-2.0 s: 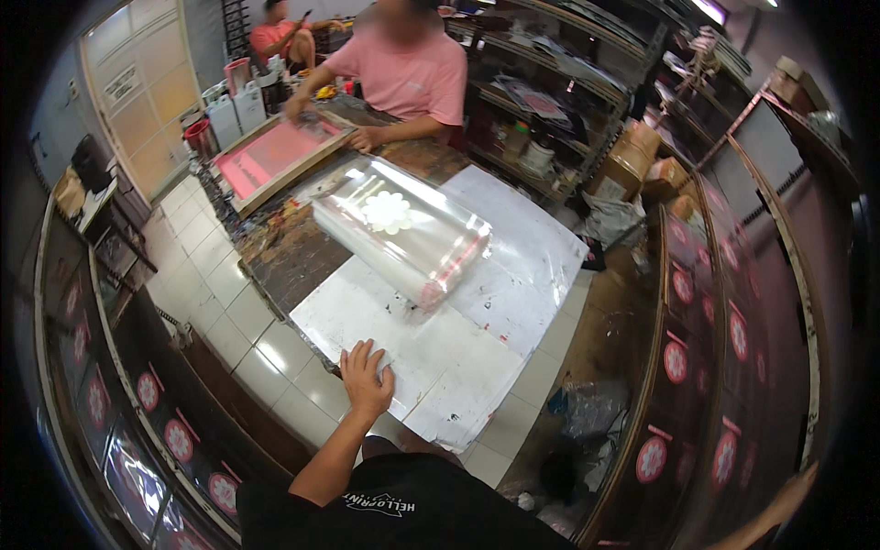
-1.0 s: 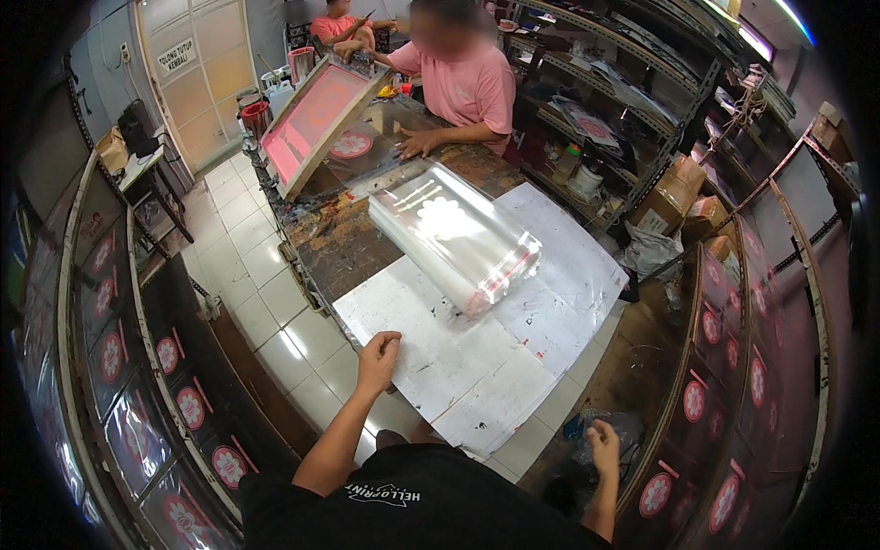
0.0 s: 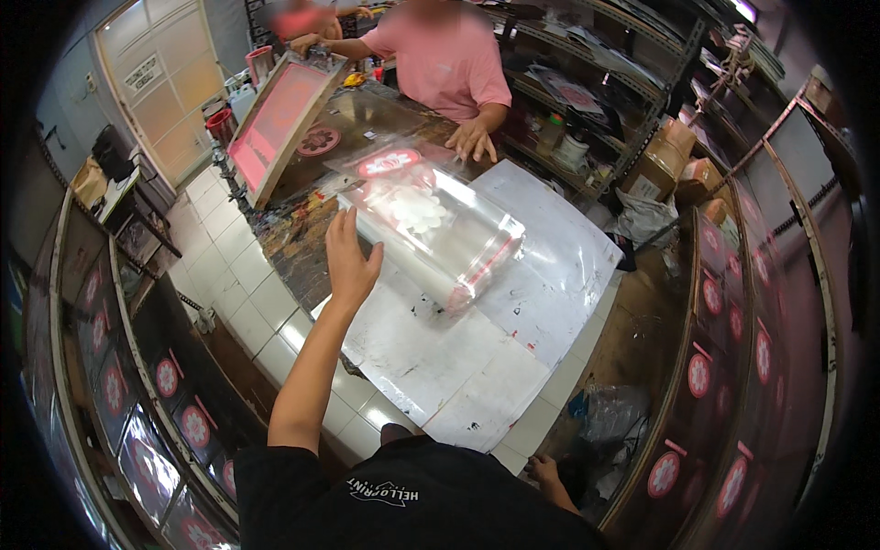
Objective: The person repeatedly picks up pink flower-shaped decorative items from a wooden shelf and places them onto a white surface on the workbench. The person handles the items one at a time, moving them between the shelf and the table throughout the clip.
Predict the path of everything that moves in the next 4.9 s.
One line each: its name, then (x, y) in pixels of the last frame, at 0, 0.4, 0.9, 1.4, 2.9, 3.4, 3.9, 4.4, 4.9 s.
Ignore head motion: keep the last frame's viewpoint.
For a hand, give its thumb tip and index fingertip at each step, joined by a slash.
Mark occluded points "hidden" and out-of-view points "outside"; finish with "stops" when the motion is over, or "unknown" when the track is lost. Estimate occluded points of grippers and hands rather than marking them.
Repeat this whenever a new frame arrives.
clear plastic sheet with pink flower print: (388, 164) (409, 199) (520, 319) (560, 403) (683, 503) stops
left hand: (378, 246)/(355, 208) (435, 261)/(435, 250) (510, 397)/(516, 395) (542, 479)/(546, 475) (507, 385)/(497, 359) stops
right hand: (529, 457)/(529, 457) (519, 468)/(519, 468) (574, 411)/(562, 395) (575, 444)/(575, 436) outside outside (665, 547)/(676, 549) stops

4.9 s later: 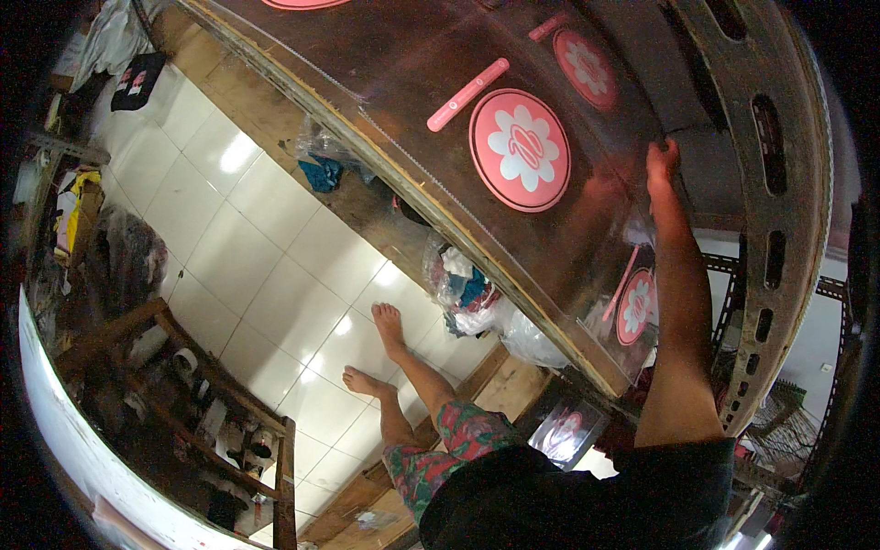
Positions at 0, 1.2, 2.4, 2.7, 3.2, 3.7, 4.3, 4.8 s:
left hand: outside (275, 537)/(245, 537) outside outside outside unknown
right hand: (650, 150)/(662, 133) (558, 217)/(549, 198) (344, 407)/(345, 392) (417, 410)/(420, 399) (344, 394)/(340, 378) (394, 416)/(390, 398) (395, 428)/(390, 414) outside

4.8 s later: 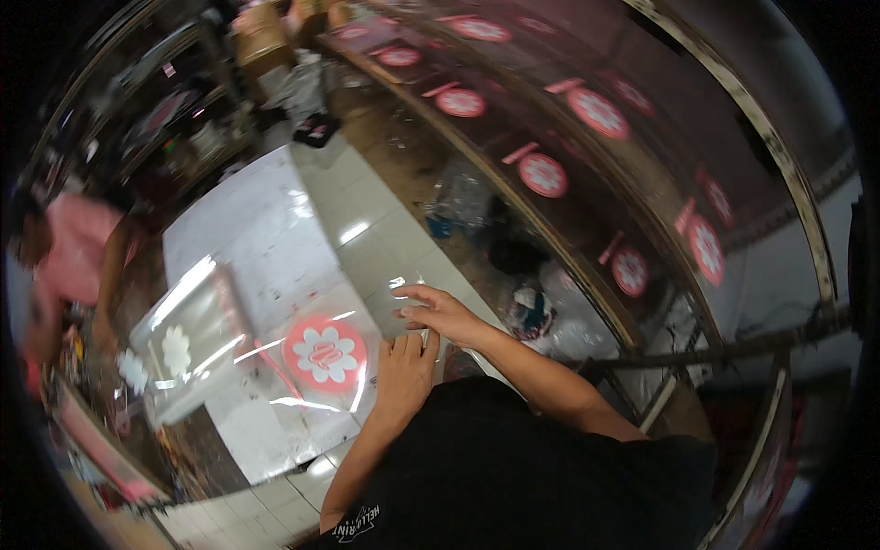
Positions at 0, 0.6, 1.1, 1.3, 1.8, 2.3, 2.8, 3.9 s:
clear plastic sheet with pink flower print: (325, 355) (477, 249) (535, 184) stops
left hand: (432, 359)/(437, 328) (366, 345)/(351, 329) (353, 361)/(331, 350) stops
right hand: (406, 309)/(394, 297) (523, 211)/(511, 187) (584, 204)/(585, 197) (589, 217)/(591, 212) (584, 219)/(586, 215) (586, 222)/(588, 219) (585, 219)/(585, 216) (575, 235)/(572, 231)

